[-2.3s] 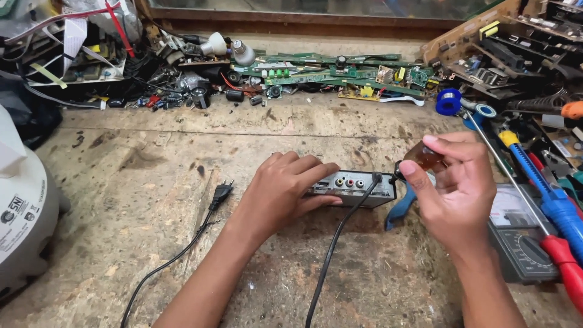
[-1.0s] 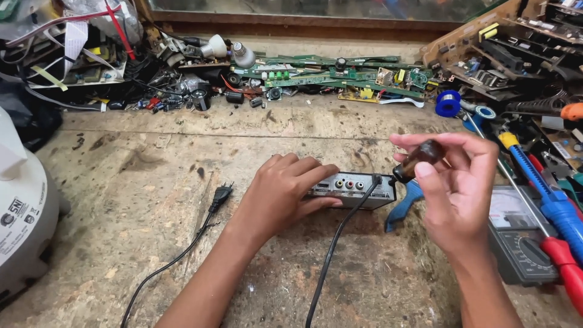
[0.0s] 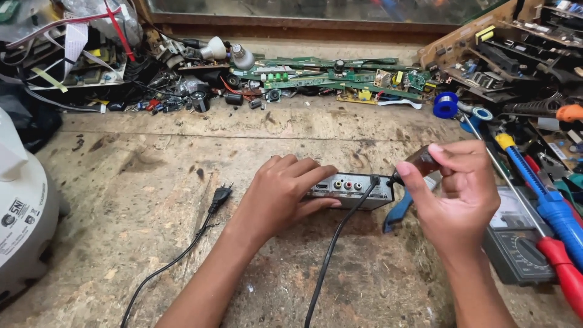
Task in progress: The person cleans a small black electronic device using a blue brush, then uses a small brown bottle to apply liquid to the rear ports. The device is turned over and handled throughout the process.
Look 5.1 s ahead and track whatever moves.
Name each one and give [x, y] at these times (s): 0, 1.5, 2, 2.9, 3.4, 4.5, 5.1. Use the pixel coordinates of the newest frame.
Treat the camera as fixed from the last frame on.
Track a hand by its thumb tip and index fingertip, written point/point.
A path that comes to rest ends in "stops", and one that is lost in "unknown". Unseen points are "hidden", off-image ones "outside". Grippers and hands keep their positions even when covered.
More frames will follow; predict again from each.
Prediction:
right hand: [404, 169]/[434, 158] [423, 163]/[419, 144] [404, 174]/[418, 160] [417, 170]/[441, 156] [401, 172]/[436, 148] [414, 166]/[442, 152] [410, 168]/[427, 143]

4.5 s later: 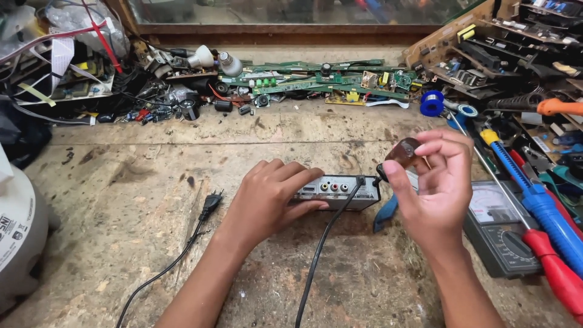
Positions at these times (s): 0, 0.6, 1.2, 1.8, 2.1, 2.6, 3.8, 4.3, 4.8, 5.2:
black set-top box with power cord: [330, 192] [330, 192] [330, 193] [330, 194] [331, 193] [330, 193] [329, 194] [347, 217] [333, 231] [328, 234]
stubby brown-handled screwdriver: [399, 157] [395, 157] [394, 151] [393, 156] [395, 157] [396, 159] hidden [406, 181] stops
left hand: [325, 206]/[321, 176] [325, 207]/[321, 175] [326, 207]/[322, 177] [326, 208]/[321, 177] [327, 208]/[321, 176] [326, 208]/[321, 177] [326, 207]/[320, 177] [338, 238]/[343, 214] [329, 209]/[327, 197] [326, 202]/[322, 200]
right hand: [393, 166]/[419, 151] [390, 168]/[405, 143] [375, 185]/[410, 132] [378, 194]/[410, 140] [378, 195]/[411, 142] [378, 190]/[411, 150] [374, 186]/[374, 185] [376, 176]/[375, 173] [346, 200]/[345, 177] [334, 206]/[332, 180]

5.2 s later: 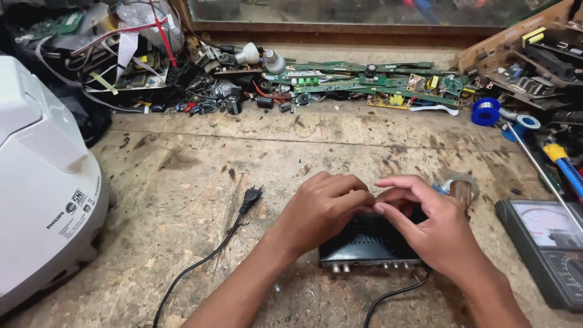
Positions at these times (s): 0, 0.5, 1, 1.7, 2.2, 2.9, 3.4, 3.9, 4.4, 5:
black set-top box with power cord: [372, 239] [376, 233] [376, 233] [376, 233] [376, 233] [380, 233] [368, 217] [352, 206] stops
left hand: [371, 206]/[368, 204] [348, 183]/[350, 182] [294, 155]/[298, 155] [301, 170]/[302, 161] [300, 157]/[302, 153] [363, 260]/[362, 205] [362, 247]/[364, 192] [338, 204]/[353, 183] [333, 198]/[353, 186] [336, 200]/[352, 190]
right hand: [380, 211]/[378, 185] [386, 204]/[386, 179] [407, 190]/[401, 178] [406, 189]/[400, 182] [415, 189]/[408, 181] [422, 269]/[409, 194] [413, 225]/[404, 175] [417, 215]/[406, 172] [422, 211]/[408, 171] [423, 214]/[410, 176]

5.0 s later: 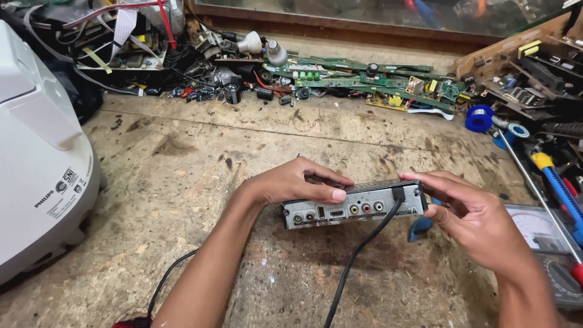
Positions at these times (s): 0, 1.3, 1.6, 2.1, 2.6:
black set-top box with power cord: [353, 203] [363, 206] [356, 218] [355, 223] [351, 226]
left hand: [339, 193]/[352, 185] [359, 204]/[374, 175] [382, 206]/[406, 159] [391, 199]/[410, 177] [374, 177]/[394, 162]
right hand: [422, 212]/[410, 174] [430, 202]/[411, 169] [426, 209]/[414, 172] [401, 225]/[399, 157] [413, 237]/[391, 162]

